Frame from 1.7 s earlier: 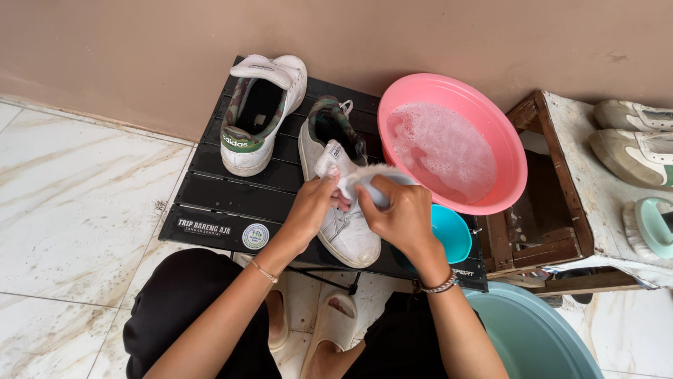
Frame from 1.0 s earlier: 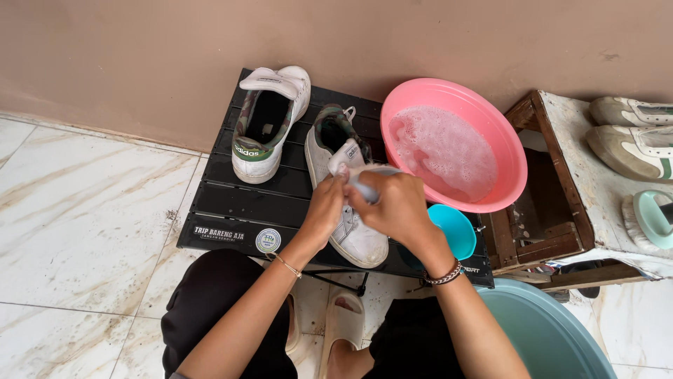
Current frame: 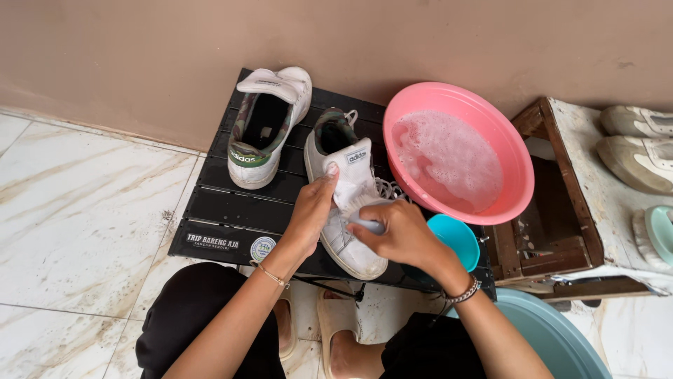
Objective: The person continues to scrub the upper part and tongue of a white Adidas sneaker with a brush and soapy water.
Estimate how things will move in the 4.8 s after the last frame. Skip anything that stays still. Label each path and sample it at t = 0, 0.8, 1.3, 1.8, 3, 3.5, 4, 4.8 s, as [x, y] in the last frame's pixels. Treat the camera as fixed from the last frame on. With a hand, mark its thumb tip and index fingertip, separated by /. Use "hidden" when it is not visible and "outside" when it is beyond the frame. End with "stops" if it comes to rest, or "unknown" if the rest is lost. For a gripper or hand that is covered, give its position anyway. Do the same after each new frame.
small pale blue scrub brush: [368, 219] [388, 202] [382, 203] [382, 196] [401, 192] [405, 185] [395, 197] [424, 190]
left hand: [336, 170]/[347, 185] [359, 186]/[363, 180] [361, 200]/[368, 194] [363, 204]/[375, 207] [361, 200]/[377, 173] [353, 206]/[383, 178] [352, 206]/[379, 174] [365, 197]/[362, 163]
right hand: [352, 226]/[372, 234] [379, 207]/[388, 208] [359, 202]/[370, 197] [362, 198]/[373, 202] [382, 192]/[390, 203] [394, 184]/[405, 195] [376, 198]/[387, 207] [418, 184]/[427, 192]

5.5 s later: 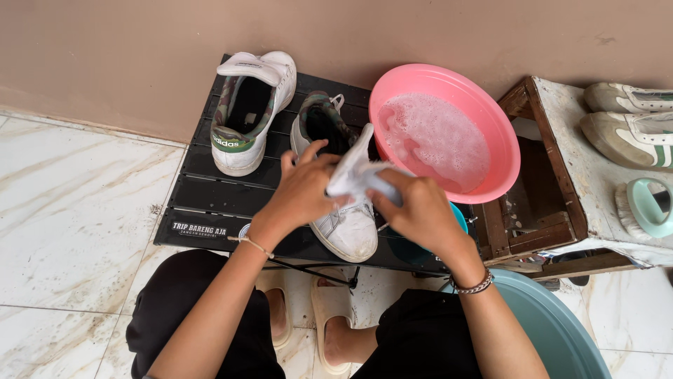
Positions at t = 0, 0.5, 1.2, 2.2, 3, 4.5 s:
white Adidas sneaker: [336, 173] [335, 172] [336, 168] [332, 172] [338, 173] [337, 157]
small pale blue scrub brush: [381, 182] [378, 199] [367, 196] [352, 217] [395, 182] [362, 186]
left hand: [351, 202]/[342, 181] [351, 191]/[343, 179] [347, 191]/[339, 195] [348, 197]/[334, 197] [342, 175]/[330, 165] [327, 179]/[326, 170]
right hand: [371, 198]/[371, 189] [372, 206]/[368, 204] [356, 209]/[359, 208] [347, 226]/[347, 225] [385, 186]/[391, 184] [351, 193]/[351, 187]

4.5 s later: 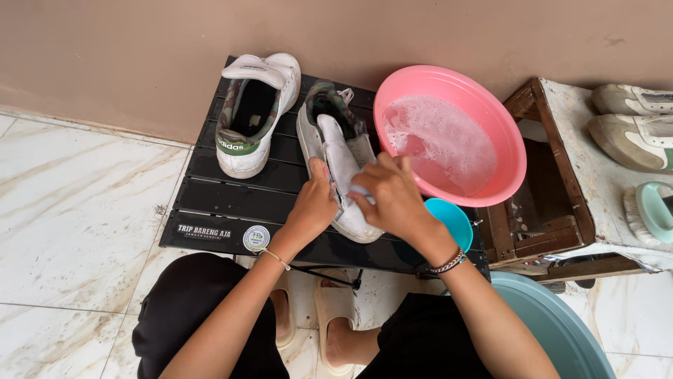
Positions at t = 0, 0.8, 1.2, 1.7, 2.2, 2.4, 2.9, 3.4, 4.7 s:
small pale blue scrub brush: [365, 191] [355, 207] [353, 199] [356, 212] [348, 195] [357, 191] [356, 213] [374, 202] [333, 191]
left hand: [331, 184]/[329, 175] [328, 187]/[327, 178] [332, 190]/[329, 177] [330, 189]/[328, 177] [330, 196]/[321, 167] [328, 194]/[322, 165] [329, 191]/[318, 164] [323, 187]/[320, 173] [336, 178]/[328, 190]
right hand: [355, 198]/[355, 191] [350, 216]/[353, 207] [346, 210]/[342, 200] [351, 223]/[340, 213] [345, 207]/[342, 197] [351, 201]/[347, 190] [346, 219]/[339, 209] [360, 202]/[360, 194] [352, 186]/[364, 192]

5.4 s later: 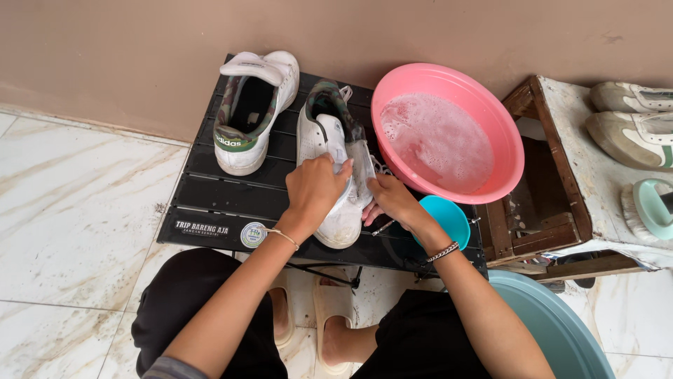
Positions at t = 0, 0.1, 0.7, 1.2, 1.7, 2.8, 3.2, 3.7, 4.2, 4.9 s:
small pale blue scrub brush: [342, 179] [346, 180] [346, 185] [348, 182] [342, 178] [350, 182] [358, 192] [344, 178] [360, 196] [346, 177]
left hand: [349, 163]/[330, 170] [357, 165]/[340, 169] [366, 177]/[348, 179] [365, 174]/[350, 178] [352, 166]/[338, 168] [361, 176]/[354, 183] [369, 192]/[359, 194] [353, 166]/[343, 171] [371, 199]/[362, 200] [352, 170]/[347, 180]

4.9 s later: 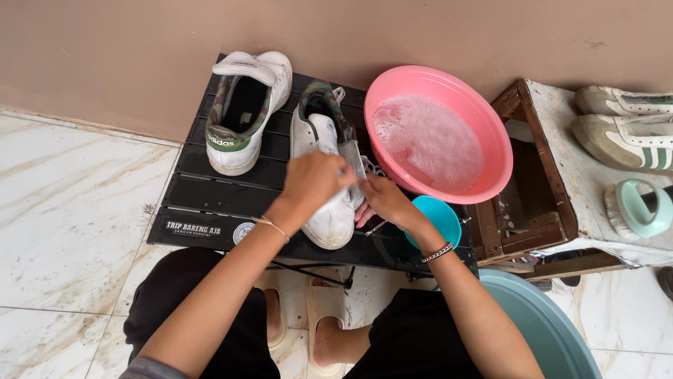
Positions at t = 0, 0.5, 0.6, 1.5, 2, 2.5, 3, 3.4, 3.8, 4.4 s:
small pale blue scrub brush: [342, 177] [330, 174] [329, 164] [341, 196] [317, 210] [318, 193] [325, 182] [318, 197] [326, 208] [317, 208]
left hand: [348, 170]/[342, 180] [332, 149]/[333, 152] [341, 151]/[341, 143] [318, 191]/[300, 169] [310, 186]/[301, 166] [302, 189]/[300, 189] [300, 188]/[300, 190] [299, 187]/[303, 190] [301, 191]/[300, 186] [295, 186]/[303, 183]
right hand: [362, 186]/[352, 188] [376, 163]/[368, 173] [373, 162]/[361, 173] [333, 204]/[341, 196] [311, 222]/[309, 217] [314, 203]/[316, 198] [323, 193]/[321, 182] [311, 210]/[305, 198] [321, 217]/[308, 208] [307, 219]/[308, 211]

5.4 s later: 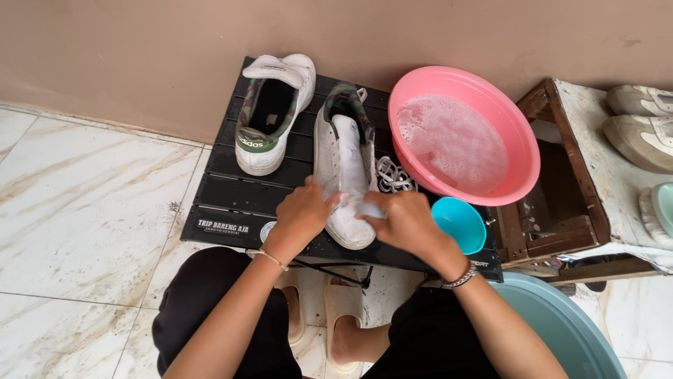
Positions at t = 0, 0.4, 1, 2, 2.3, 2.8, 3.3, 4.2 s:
white Adidas sneaker: [345, 165] [346, 165] [351, 156] [349, 154] [349, 154] [350, 154] [348, 154] [357, 154]
small pale blue scrub brush: [366, 208] [382, 205] [451, 164] [369, 199] [373, 201] [363, 229] [368, 216] [370, 209]
left hand: [338, 194]/[311, 188] [351, 212]/[307, 215] [343, 197]/[320, 192] [340, 184]/[322, 186] [340, 184]/[322, 187] [339, 183]/[320, 187] [337, 183]/[318, 184] [337, 185]/[325, 188]
right hand: [363, 219]/[365, 207] [376, 215]/[377, 205] [450, 154]/[455, 146] [356, 200]/[376, 204] [358, 202]/[378, 206] [344, 232]/[371, 239] [349, 215]/[374, 225] [356, 210]/[378, 213]

